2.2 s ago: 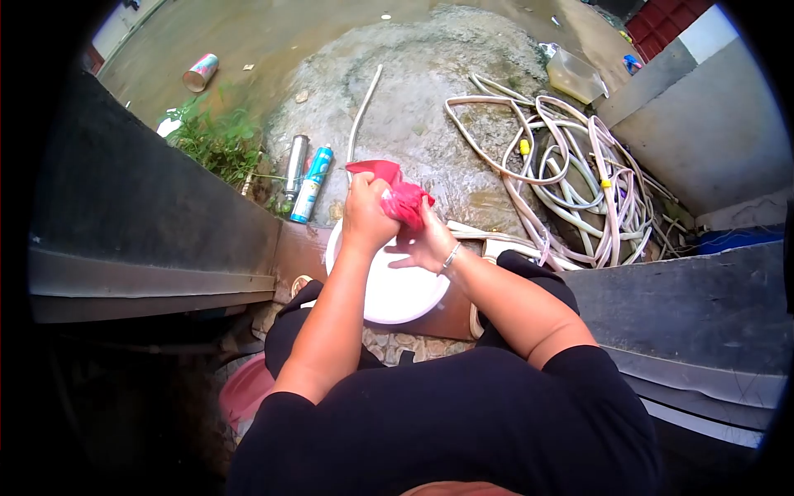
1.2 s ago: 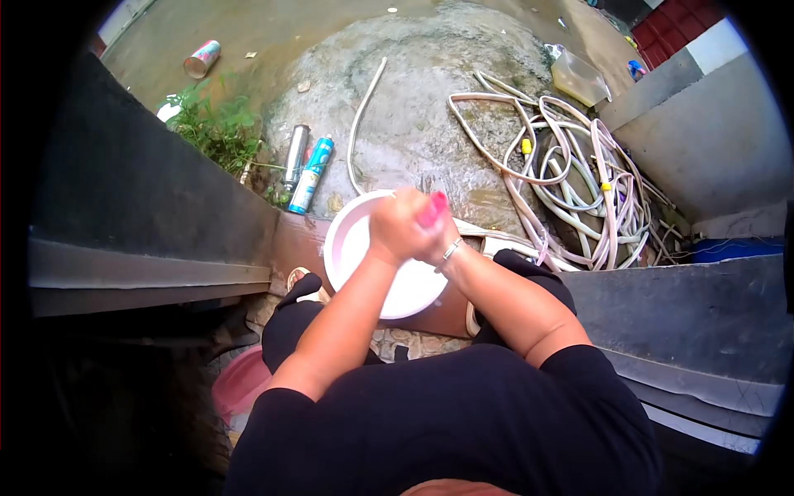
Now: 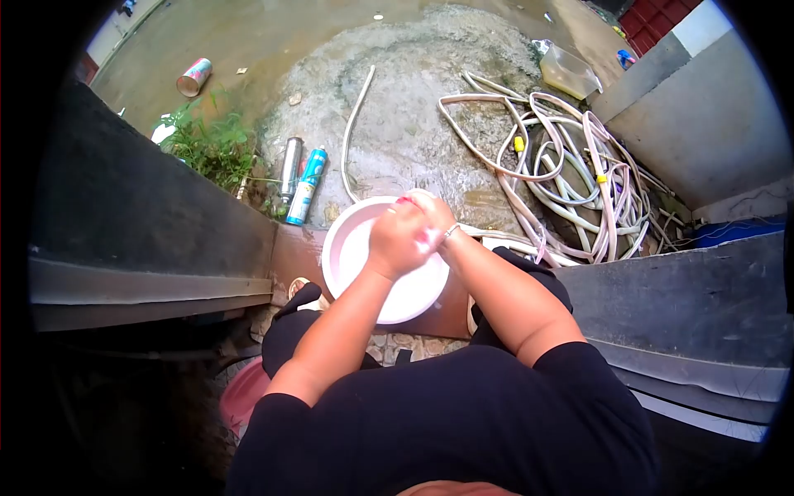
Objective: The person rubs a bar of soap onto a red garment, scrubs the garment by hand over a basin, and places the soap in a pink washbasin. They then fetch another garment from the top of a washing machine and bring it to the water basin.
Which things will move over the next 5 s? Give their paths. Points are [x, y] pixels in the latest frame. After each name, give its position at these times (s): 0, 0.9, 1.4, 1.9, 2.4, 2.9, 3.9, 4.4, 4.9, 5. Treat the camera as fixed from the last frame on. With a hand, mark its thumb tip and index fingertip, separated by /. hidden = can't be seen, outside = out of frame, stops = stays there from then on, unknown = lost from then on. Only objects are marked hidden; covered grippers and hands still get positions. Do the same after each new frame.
small pinkish-red garment: [418, 223] [403, 209] [412, 222] [407, 223] [404, 226] [403, 211] [403, 215] stops
left hand: [438, 228]/[424, 224] [411, 214]/[403, 187] [425, 221]/[414, 215] [415, 215]/[408, 208] [409, 213]/[402, 181] [398, 197]/[396, 186] [405, 210]/[396, 192] [386, 210]/[389, 197] [388, 207]/[387, 197] [399, 205]/[390, 194]
right hand: [406, 200]/[401, 202] [419, 182]/[399, 184] [404, 194]/[393, 196] [402, 191]/[391, 196] [401, 195]/[387, 197] [411, 193]/[383, 203] [397, 202]/[391, 199] [400, 205]/[395, 196] [407, 210]/[397, 195] [404, 205]/[401, 191]

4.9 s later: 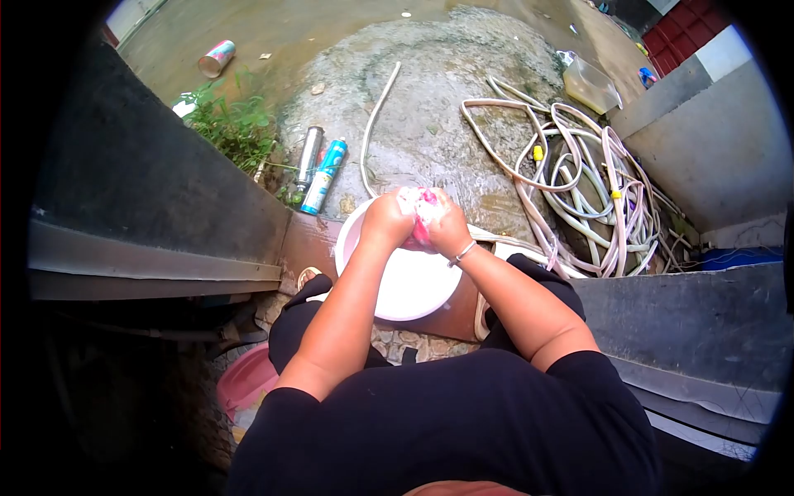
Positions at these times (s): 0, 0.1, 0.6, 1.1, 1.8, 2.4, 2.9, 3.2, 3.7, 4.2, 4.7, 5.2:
small pinkish-red garment: [423, 215] [423, 216] [433, 204] [254, 221] [272, 396] [233, 401] [225, 404] [234, 397] [228, 398] [239, 390] stops
left hand: [413, 203]/[412, 193] [425, 202]/[416, 191] [421, 233]/[418, 195] [226, 283]/[200, 257] [255, 419]/[244, 414] [218, 414]/[215, 422] [211, 409]/[210, 420] [224, 398]/[214, 410] [224, 394]/[203, 406] [233, 374]/[218, 376] [225, 390]/[215, 385] [225, 398]/[215, 390]
right hand: [432, 208]/[423, 192] [429, 203]/[426, 189] [414, 212]/[422, 182] [436, 237]/[432, 224] [443, 285]/[444, 276] [425, 299]/[427, 289] [429, 300]/[432, 291] [420, 294]/[421, 283] [431, 296]/[433, 286] [411, 301]/[412, 290] [401, 301]/[402, 292] [410, 307]/[409, 297]

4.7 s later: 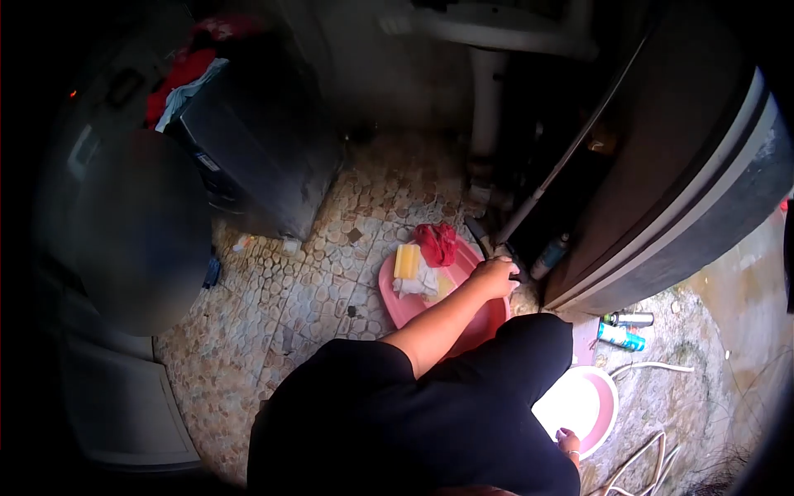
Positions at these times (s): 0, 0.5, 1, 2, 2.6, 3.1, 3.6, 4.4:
left hand: [515, 282]/[514, 268] [524, 290]/[524, 277] [523, 293]/[525, 280] [604, 378]/[608, 372] [504, 278]/[500, 274] [622, 392]/[624, 389] [596, 390]/[593, 388] [640, 388]/[630, 383]
right hand: [558, 428]/[561, 427] [559, 437]/[563, 434] [566, 429]/[568, 426] [586, 455]/[588, 450] [581, 451]/[583, 446] [586, 434]/[587, 430] [591, 426]/[589, 422] [621, 476]/[612, 479]

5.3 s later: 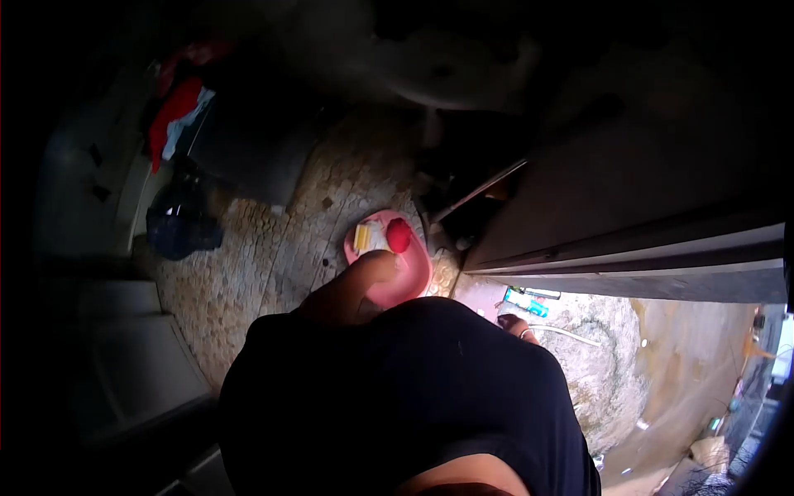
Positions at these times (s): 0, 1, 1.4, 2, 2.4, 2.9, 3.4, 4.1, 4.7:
bright red garment: [180, 102] [180, 102] [180, 102] [180, 102] [180, 102] [180, 102] [180, 102] [181, 100] [119, 100]
left hand: [394, 270]/[391, 265] [308, 355]/[305, 350] [295, 361]/[292, 356] [247, 312]/[251, 310] [223, 295]/[225, 294] [221, 292]/[221, 291] [179, 196]/[178, 193] [170, 117]/[164, 108] [104, 86]/[102, 86]
right hand: [498, 319]/[498, 316] [481, 338]/[483, 338] [467, 329]/[468, 327] [397, 278]/[400, 278] [327, 252]/[334, 251] [378, 235]/[383, 235] [384, 242]/[389, 243] [303, 242]/[306, 244] [344, 269]/[346, 273]

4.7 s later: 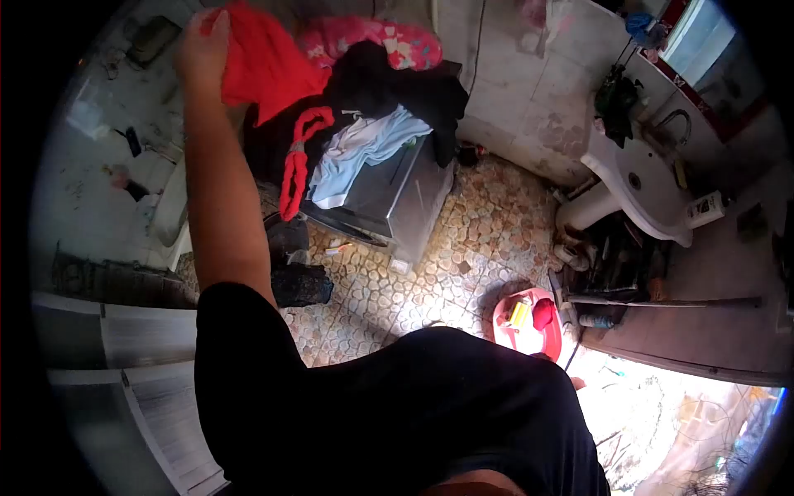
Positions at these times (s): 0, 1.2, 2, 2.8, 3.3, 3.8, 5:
bright red garment: [264, 62] [320, 203] [604, 257] [620, 445] [636, 454] [629, 458] [593, 432]
narrow red looped garment: [296, 161] [296, 161] [620, 211] [597, 447] [615, 456] [623, 443] [597, 420]
small wooden folding stool: [526, 469] [526, 469] [526, 469] [526, 469] hidden hidden [510, 443]
left hand: [228, 10]/[214, 11] [267, 172]/[256, 178] [626, 201]/[621, 176] [630, 448]/[634, 440] [641, 453]/[643, 446] [630, 453]/[631, 447] [592, 426]/[592, 424]
right hand: [525, 358]/[524, 360] [523, 363]/[520, 364] [542, 431]/[540, 431] [508, 481]/[505, 480] [550, 478]/[544, 476] [573, 465]/[570, 463] [513, 436]/[509, 434]

